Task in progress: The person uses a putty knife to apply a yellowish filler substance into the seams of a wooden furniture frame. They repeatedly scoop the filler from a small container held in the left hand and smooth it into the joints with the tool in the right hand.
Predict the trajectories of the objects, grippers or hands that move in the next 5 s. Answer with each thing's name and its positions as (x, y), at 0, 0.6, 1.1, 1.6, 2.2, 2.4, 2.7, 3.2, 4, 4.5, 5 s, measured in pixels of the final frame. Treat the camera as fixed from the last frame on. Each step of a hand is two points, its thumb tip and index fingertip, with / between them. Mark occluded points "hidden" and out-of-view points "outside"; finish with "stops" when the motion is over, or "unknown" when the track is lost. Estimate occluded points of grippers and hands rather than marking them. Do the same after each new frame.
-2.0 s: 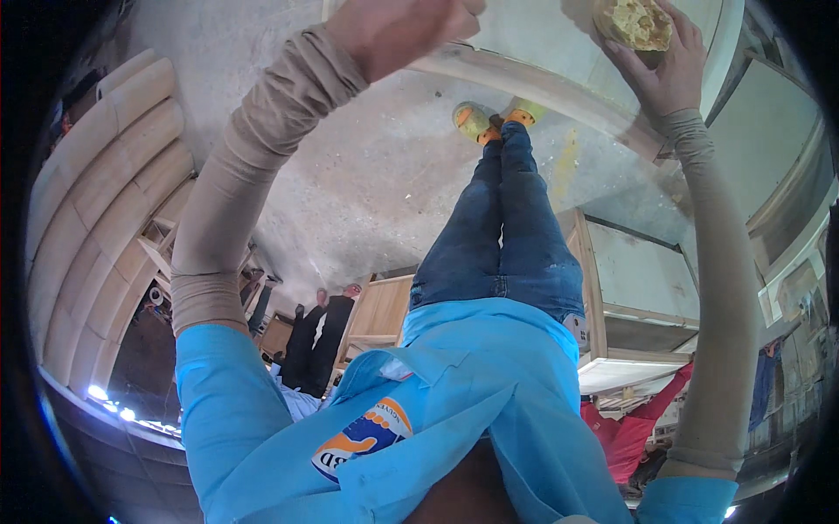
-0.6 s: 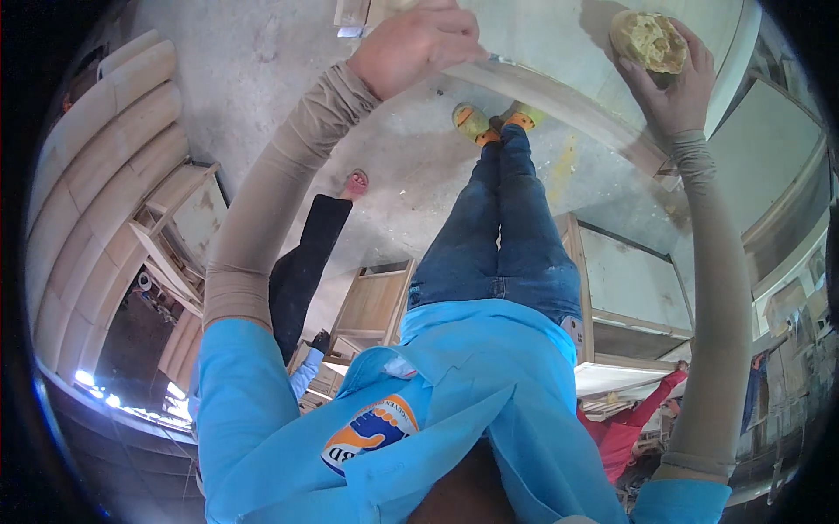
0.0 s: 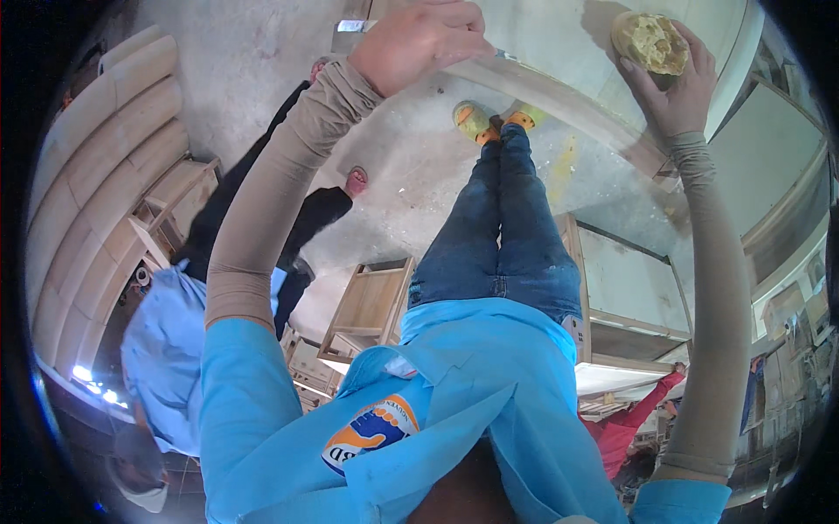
small container of yellow filler: (649, 46) (647, 45) (648, 47) (648, 47) (621, 159) (555, 184) (517, 154) (517, 140) (516, 142) (504, 139) (492, 161)
narrow metal putty knife: (425, 39) (431, 41) (428, 50) (441, 48) (440, 31) (460, 37) (473, 37) (467, 27) (392, 27) (419, 52) (449, 84)
left hand: (466, 65)/(483, 53) (465, 57)/(472, 55) (468, 64)/(478, 58) (473, 57)/(492, 53) (487, 58)/(505, 49) (504, 69)/(521, 59) (515, 67)/(529, 62) (521, 56)/(522, 52) (434, 43)/(448, 38) (465, 102)/(468, 95) (484, 127)/(484, 116)
right hand: (626, 59)/(656, 24) (625, 58)/(656, 23) (627, 60)/(658, 24) (619, 59)/(655, 20) (577, 146)/(629, 146) (518, 168)/(577, 164) (480, 143)/(544, 128) (477, 130)/(538, 110) (481, 134)/(540, 117) (471, 133)/(532, 111) (465, 156)/(519, 133)

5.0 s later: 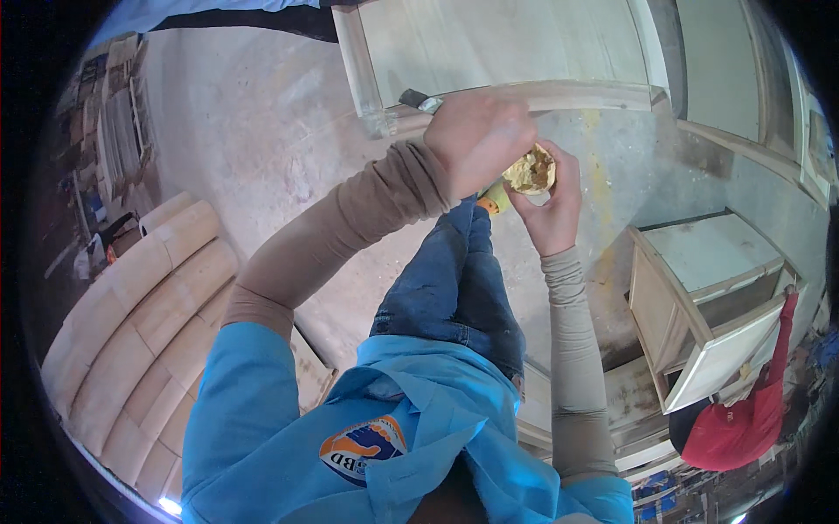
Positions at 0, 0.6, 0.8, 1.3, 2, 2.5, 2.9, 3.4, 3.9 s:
small container of yellow filler: (530, 170) (524, 171) (520, 162) (534, 82) outside stops
narrow metal putty knife: (465, 124) (452, 146) (432, 152) (402, 133) (417, 107) (428, 108) (427, 104) (429, 106) (427, 113)
left hand: (508, 144)/(503, 136) (491, 154)/(490, 145) (470, 154)/(470, 147) (427, 124)/(430, 124) (457, 104)/(460, 96) (463, 110)/(470, 100) (464, 105)/(472, 95) (450, 108)/(460, 95) (453, 118)/(467, 103)
right hand: (509, 187)/(537, 142) (504, 187)/(533, 146) (496, 182)/(526, 139) (512, 99)/(541, 57) (562, 9)/outside (573, 3)/outside stops

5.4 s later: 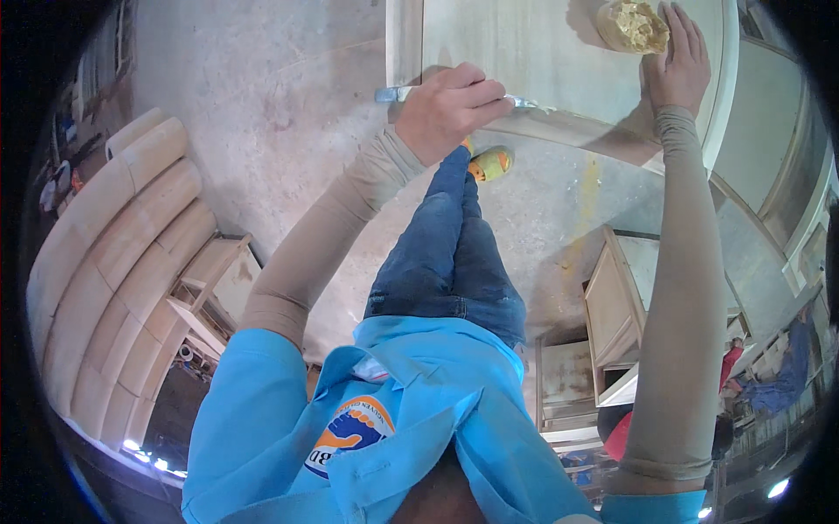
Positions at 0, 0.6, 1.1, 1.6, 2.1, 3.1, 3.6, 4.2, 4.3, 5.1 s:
narrow metal putty knife: (459, 98) (451, 89) (451, 93) (450, 98) (464, 33) outside outside outside outside (446, 96)
left hand: (485, 114)/(508, 104) (481, 107)/(497, 99) (473, 109)/(500, 99) (474, 111)/(496, 102) (513, 55)/(519, 45) (599, 5)/outside (583, 11)/outside (591, 10)/(581, 4) (586, 14)/(577, 11) (479, 108)/(491, 100)
right hand: (667, 44)/(668, 12) (664, 44)/(669, 14) (662, 38)/(668, 13) (657, 37)/(663, 10) (657, 43)/(666, 14) (629, 42)/(625, 28) (636, 49)/(620, 14) (644, 42)/(624, 5) (647, 41)/(628, 3) (655, 45)/(633, 4)

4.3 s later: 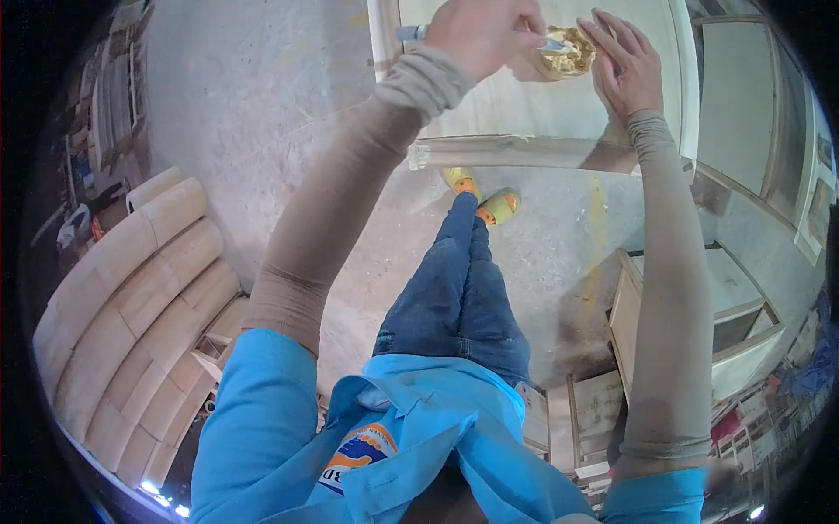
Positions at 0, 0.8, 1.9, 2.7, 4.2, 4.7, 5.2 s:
narrow metal putty knife: (481, 38) (436, 141) (431, 139) (431, 142) (426, 147) (448, 133) (467, 130)
left hand: (539, 40)/(532, 39) (466, 147)/(475, 138) (466, 147)/(473, 136) (462, 150)/(471, 140) (461, 148)/(467, 140) (480, 142)/(488, 134) (508, 141)/(509, 134)

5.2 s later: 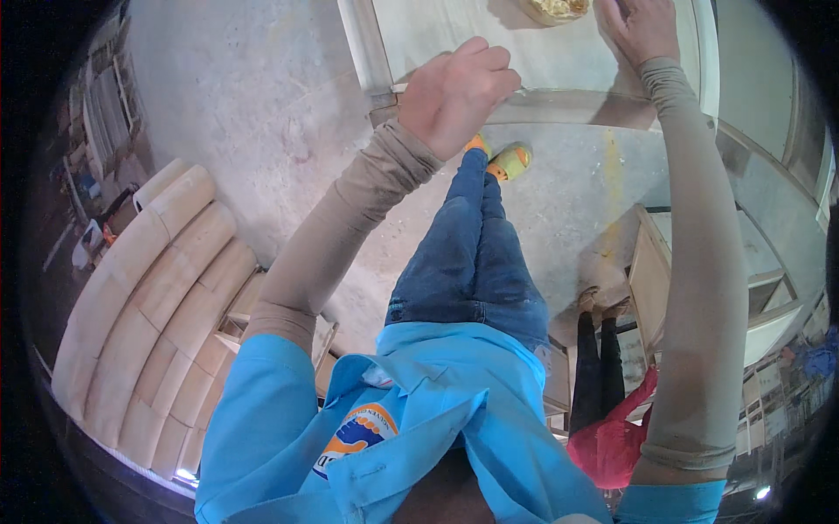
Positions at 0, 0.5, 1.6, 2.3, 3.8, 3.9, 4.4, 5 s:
narrow metal putty knife: (456, 88) (457, 93) (363, 94) (440, 126) (514, 135) (494, 134) (533, 136) (513, 136)
left hand: (503, 96)/(504, 89) (496, 97)/(496, 94) (419, 86)/(420, 89) (459, 124)/(461, 112) (516, 128)/(513, 121) (498, 127)/(494, 121) (538, 124)/(534, 119) (525, 125)/(520, 118)

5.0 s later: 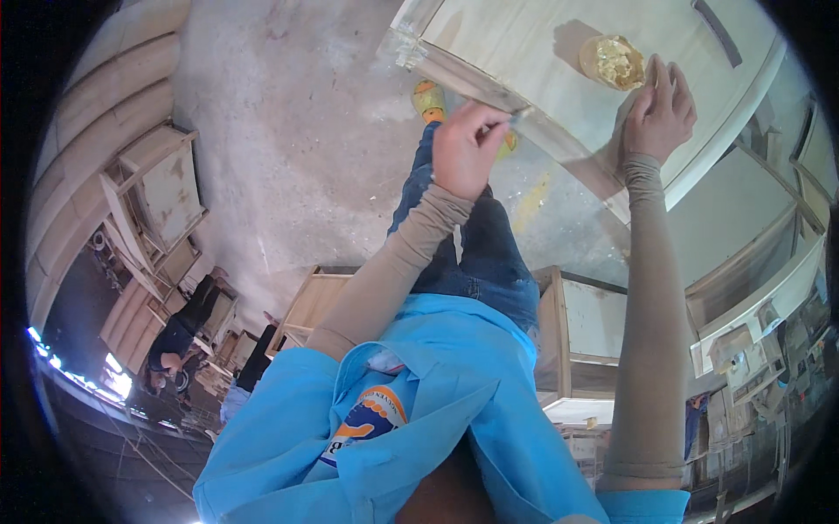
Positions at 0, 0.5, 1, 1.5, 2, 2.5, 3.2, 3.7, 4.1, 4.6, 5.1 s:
narrow metal putty knife: (489, 128) (520, 144) (507, 138) (504, 137) (421, 78) (427, 55) (426, 52) (427, 57) (436, 89) (449, 99) (418, 72)
left hand: (505, 127)/(505, 119) (530, 143)/(530, 137) (519, 138)/(520, 130) (517, 141)/(517, 132) (444, 79)/(452, 67) (459, 78)/(478, 75) (468, 78)/(481, 71) (456, 67)/(469, 62) (454, 88)/(458, 77) (468, 96)/(469, 87) (436, 75)/(446, 62)
right hand: (646, 87)/(652, 56) (645, 86)/(652, 55) (646, 87)/(652, 55) (653, 90)/(657, 57) (663, 89)/(680, 66) stops

